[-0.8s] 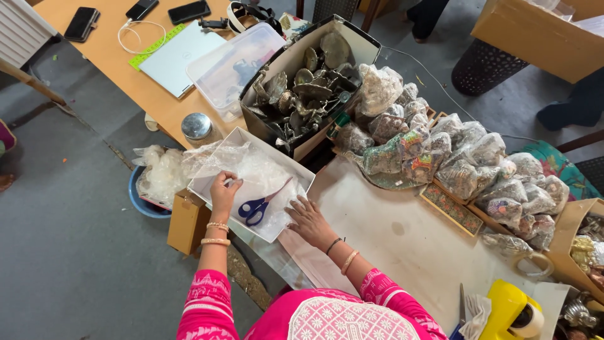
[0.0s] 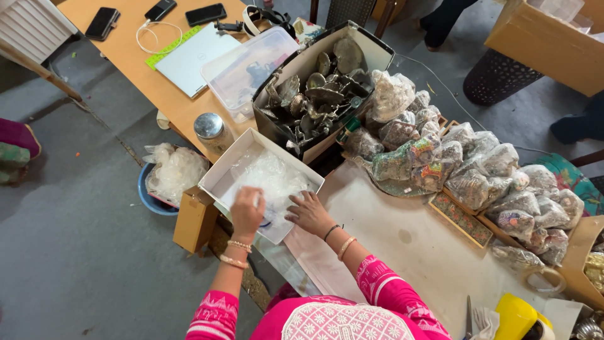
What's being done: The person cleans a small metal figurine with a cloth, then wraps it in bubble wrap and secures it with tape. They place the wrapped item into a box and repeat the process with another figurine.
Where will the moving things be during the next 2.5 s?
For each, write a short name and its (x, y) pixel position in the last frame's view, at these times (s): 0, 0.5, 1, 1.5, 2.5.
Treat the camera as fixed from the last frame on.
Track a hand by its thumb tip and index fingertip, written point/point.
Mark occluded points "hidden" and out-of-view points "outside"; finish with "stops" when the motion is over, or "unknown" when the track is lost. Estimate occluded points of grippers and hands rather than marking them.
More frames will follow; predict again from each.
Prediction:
clear bubble wrap sheet: (266, 181) (270, 185) (283, 194) (271, 184) (283, 183)
left hand: (262, 197)/(262, 191) (272, 208)/(280, 208) (267, 160)/(266, 158) (264, 191)/(266, 183) (286, 218)/(282, 213)
right hand: (287, 217)/(288, 209) (290, 222)/(286, 211) (287, 222)/(290, 219) (287, 206)/(291, 185) (318, 193)/(315, 192)

